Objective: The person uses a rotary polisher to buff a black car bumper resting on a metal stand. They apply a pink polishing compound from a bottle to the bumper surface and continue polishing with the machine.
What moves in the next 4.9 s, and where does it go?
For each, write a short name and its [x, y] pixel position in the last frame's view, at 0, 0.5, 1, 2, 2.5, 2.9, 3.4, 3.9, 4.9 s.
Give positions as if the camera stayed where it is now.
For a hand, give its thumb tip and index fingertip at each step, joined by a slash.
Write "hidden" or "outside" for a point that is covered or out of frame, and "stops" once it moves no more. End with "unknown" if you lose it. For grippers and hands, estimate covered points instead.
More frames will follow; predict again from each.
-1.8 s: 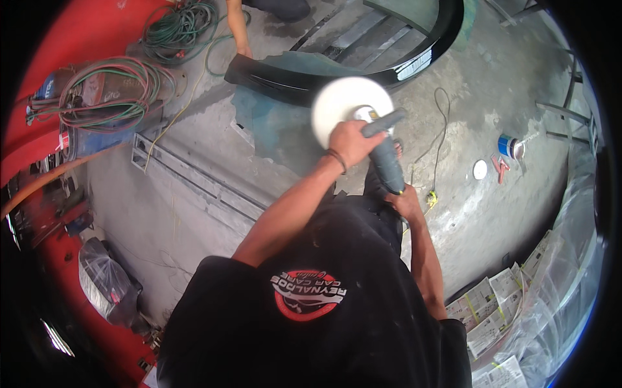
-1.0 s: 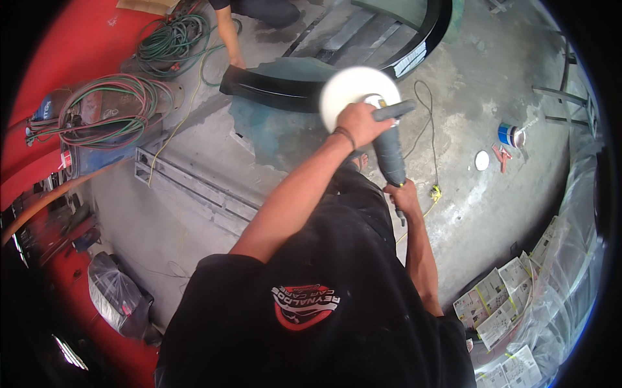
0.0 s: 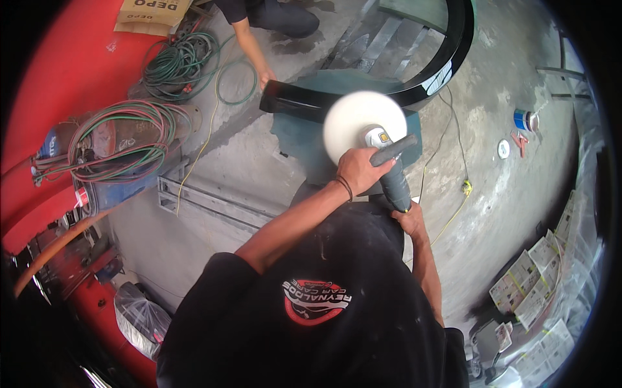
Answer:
rotary polisher with white pad: [380, 150] [312, 126] [285, 123] [391, 127] [308, 117] [257, 108] [271, 126] [322, 143] [339, 149]
left hand: [393, 163]/[379, 161] [309, 132]/[305, 129] [273, 113]/[271, 116] [411, 119]/[394, 114] [305, 104]/[302, 102] [245, 95]/[243, 105] [254, 125]/[255, 139] [302, 142]/[306, 155] [319, 147]/[321, 160]
right hand: [393, 213]/[399, 206] [336, 194]/[346, 187] [318, 178]/[329, 172] [398, 200]/[399, 205] [345, 184]/[353, 186] [294, 159]/[312, 163] [317, 161]/[333, 150] [378, 170]/[389, 156] [392, 181]/[403, 168]

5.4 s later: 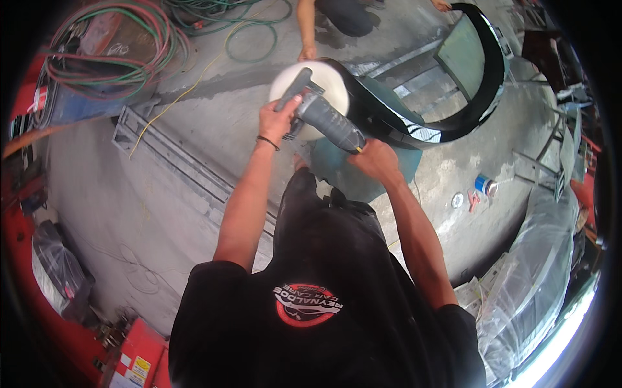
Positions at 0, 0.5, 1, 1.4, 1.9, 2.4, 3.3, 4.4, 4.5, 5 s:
rotary polisher with white pad: [315, 109] [358, 141] [429, 173] [429, 160] [374, 135] [425, 159] [450, 157] [437, 165] [447, 163] [489, 125]
left hand: [298, 97]/[291, 113] [365, 137]/[351, 134] [450, 180]/[431, 169] [449, 165]/[425, 152] [377, 123]/[359, 127] [445, 165]/[431, 164] [470, 170]/[459, 166] [450, 176]/[445, 174] [464, 174]/[458, 172] [505, 133]/[496, 131]
right hand: [354, 158]/[364, 153] [369, 201]/[374, 194] [411, 223]/[414, 225] [415, 210]/[417, 211] [393, 185]/[395, 179] [442, 201]/[442, 192] [461, 193]/[459, 184] [458, 192]/[455, 181] [465, 191]/[462, 181] [495, 164]/[494, 158]

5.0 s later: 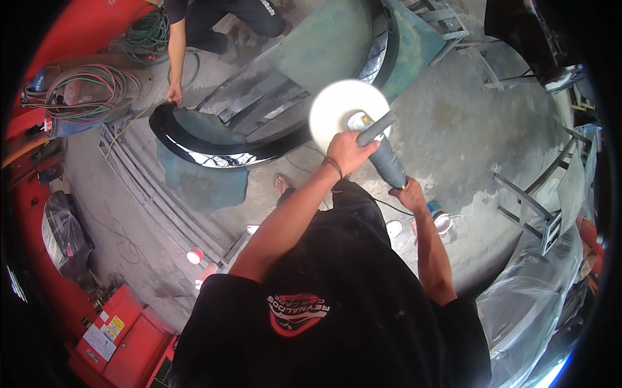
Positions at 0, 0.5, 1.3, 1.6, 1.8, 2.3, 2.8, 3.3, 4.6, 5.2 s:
rotary polisher with white pad: [368, 135] [330, 147] [371, 112] [413, 46] [415, 6] [415, 47] [345, 240] [249, 377] [149, 252] [139, 204]
left hand: [376, 144]/[366, 142] [335, 153]/[330, 153] [378, 128]/[373, 128] [415, 65]/[406, 74] [413, 18]/[404, 28] [435, 59]/[428, 67] [367, 225]/[367, 228] [288, 346]/[287, 345] [221, 272]/[210, 273] [225, 276]/[219, 279]
right hand: [391, 192]/[397, 183] [372, 190]/[375, 177] [418, 164]/[418, 152] [457, 115]/[455, 107] [459, 73]/[458, 70] [464, 97]/[462, 91] [400, 181]/[382, 166] [276, 300]/[308, 303] [163, 232]/[172, 227] [149, 196]/[151, 184]

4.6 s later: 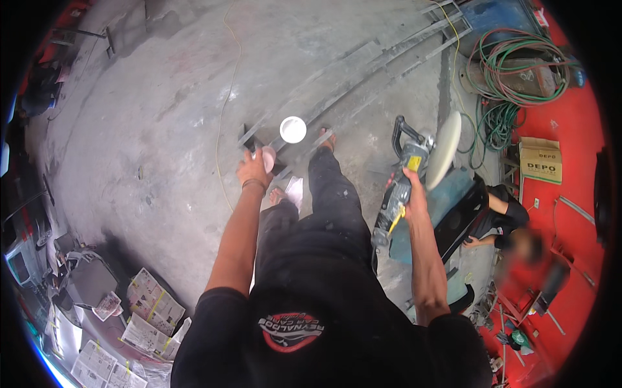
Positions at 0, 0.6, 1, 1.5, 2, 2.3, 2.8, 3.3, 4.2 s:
rotary polisher with white pad: [416, 165] [400, 56] [385, 57] stops
pink polishing compound bottle: [266, 158] [262, 165] [260, 169] [259, 166] [280, 181] [303, 204] [343, 284] [370, 308] [414, 302]
left hand: [268, 176]/[258, 149] [264, 188]/[251, 169] [264, 193]/[247, 176] [260, 190]/[244, 172] [265, 201]/[262, 166] [299, 221]/[310, 160] [336, 290]/[355, 259] [358, 317]/[379, 302] [403, 309]/[415, 299]
right hand: [406, 168]/[398, 171] [388, 61]/[397, 68] [366, 68]/[376, 75] [364, 72]/[380, 72] [298, 186]/[299, 157] [295, 216]/[317, 185] [335, 305]/[373, 285] [370, 330]/[382, 311] [400, 320]/[403, 306]

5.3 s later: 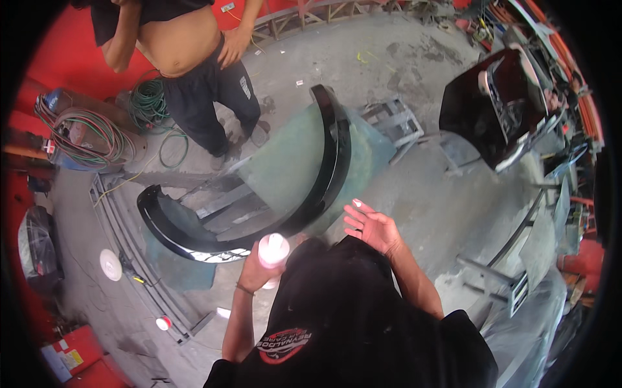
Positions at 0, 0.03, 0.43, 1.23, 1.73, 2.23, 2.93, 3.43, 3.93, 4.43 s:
pink polishing compound bottle: [273, 255] [272, 253] [280, 274] [336, 324] [353, 337] [331, 352] [305, 361] [241, 327] [224, 311] [215, 312]
left hand: [285, 266]/[270, 239] [286, 265]/[270, 239] [293, 272]/[270, 265] [333, 319]/[315, 328] [352, 331]/[338, 337] [329, 349]/[314, 354] [307, 355]/[292, 360] [249, 328]/[231, 313] [237, 317]/[225, 297] [232, 316]/[223, 297]
right hand: [371, 208]/[354, 197] [375, 201]/[358, 191] [371, 111]/[359, 116] [345, 97]/[334, 115] [338, 137]/[329, 133] [349, 190]/[345, 193] [332, 188]/[331, 188] [262, 275]/[253, 267] [253, 295]/[241, 283] [256, 293]/[242, 283]

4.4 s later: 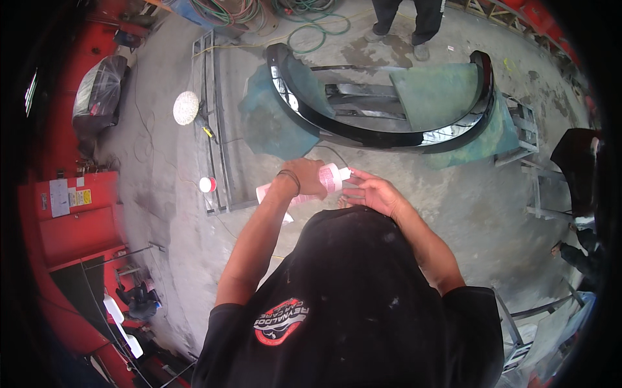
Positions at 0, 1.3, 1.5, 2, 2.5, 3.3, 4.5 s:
pink polishing compound bottle: [301, 184] [267, 226] [256, 250] [230, 264] [218, 263] [208, 238] [219, 232]
left hand: [320, 196]/[319, 174] [277, 225]/[269, 205] [262, 246]/[254, 228] [233, 263]/[226, 252] [219, 260]/[215, 254] [208, 235]/[208, 234] [223, 229]/[219, 225]
right hand: [361, 185]/[347, 171] [449, 145]/[453, 132] [425, 158]/[432, 141] [350, 150]/[365, 130] [294, 103]/[315, 89] [331, 121]/[323, 109] [427, 187]/[439, 171]

